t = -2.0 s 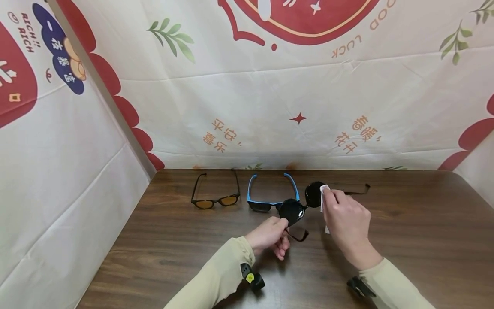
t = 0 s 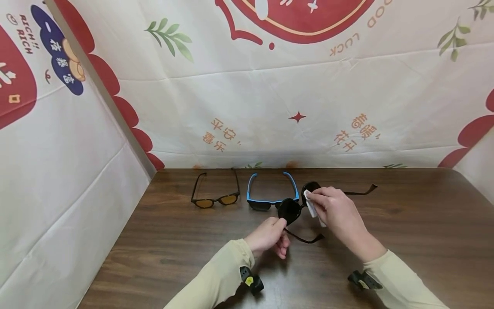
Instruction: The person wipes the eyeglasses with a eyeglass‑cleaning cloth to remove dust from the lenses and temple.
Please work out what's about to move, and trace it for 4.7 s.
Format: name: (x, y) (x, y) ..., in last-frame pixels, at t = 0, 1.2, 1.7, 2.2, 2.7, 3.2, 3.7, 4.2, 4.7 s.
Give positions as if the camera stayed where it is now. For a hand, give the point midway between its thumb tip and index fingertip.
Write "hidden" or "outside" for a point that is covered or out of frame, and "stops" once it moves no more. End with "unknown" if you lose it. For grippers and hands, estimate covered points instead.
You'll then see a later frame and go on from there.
black sunglasses: (301, 204) (300, 202) (300, 203) (298, 203) (292, 199) (283, 195) (284, 195) (290, 199) (291, 199)
white cleaning cloth: (311, 206) (310, 207) (308, 203) (314, 205) (319, 218) (328, 211) (335, 211) (326, 208) (326, 205)
left hand: (294, 234) (294, 232) (292, 232) (285, 230) (283, 228) (281, 225) (281, 226) (281, 227) (277, 223)
right hand: (317, 200) (321, 200) (315, 194) (323, 202) (330, 206) (342, 202) (347, 198) (342, 194) (336, 193)

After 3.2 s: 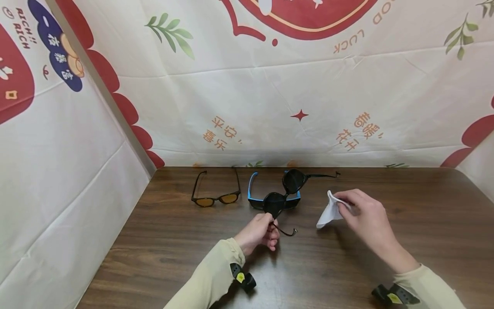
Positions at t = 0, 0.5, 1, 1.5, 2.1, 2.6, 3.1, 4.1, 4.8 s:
black sunglasses: (285, 194) (285, 195) (291, 198) (292, 199) (284, 191) (272, 182) (271, 180) (291, 197) (283, 190)
white cleaning cloth: (330, 211) (338, 211) (328, 208) (328, 205) (335, 213) (340, 221) (336, 221) (322, 210) (327, 221)
left hand: (283, 225) (283, 225) (282, 226) (279, 223) (274, 212) (267, 203) (265, 200) (277, 216) (272, 210)
right hand: (345, 202) (350, 198) (344, 194) (339, 192) (344, 201) (349, 206) (345, 205) (335, 194) (338, 208)

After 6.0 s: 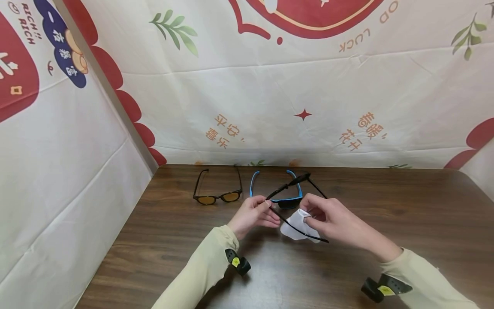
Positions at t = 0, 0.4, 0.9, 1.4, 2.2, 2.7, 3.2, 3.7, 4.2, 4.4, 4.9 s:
black sunglasses: (287, 186) (294, 190) (302, 191) (293, 184) (282, 178) (284, 176) (286, 175) (294, 180) (302, 181) (302, 180) (289, 175)
white cleaning cloth: (298, 226) (291, 216) (289, 211) (295, 217) (330, 216) (317, 225) (308, 226) (292, 218) (285, 213) (286, 214) (314, 215)
left hand: (282, 206) (288, 209) (290, 211) (283, 199) (275, 193) (276, 193) (279, 195) (285, 198) (292, 201) (292, 200) (282, 194)
right hand: (310, 217) (300, 211) (298, 205) (308, 209) (342, 194) (329, 210) (321, 212) (308, 206) (298, 199) (301, 199) (333, 199)

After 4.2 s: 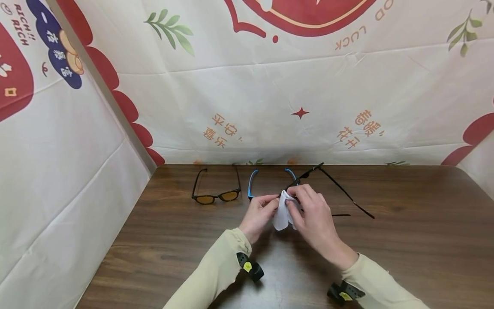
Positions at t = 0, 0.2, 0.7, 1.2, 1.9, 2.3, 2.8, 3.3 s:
black sunglasses: (299, 179) (299, 179) (287, 173) (285, 170) (322, 163) (333, 191) (330, 197) (330, 199)
white cleaning cloth: (283, 212) (284, 213) (312, 214) (349, 194) (381, 194) (382, 198) (369, 205) (350, 213)
left hand: (290, 199) (290, 198) (280, 193) (280, 190) (305, 177) (318, 180) (316, 191) (312, 197)
right hand: (296, 197) (298, 198) (331, 198) (374, 182) (411, 183) (411, 188) (394, 195) (367, 203)

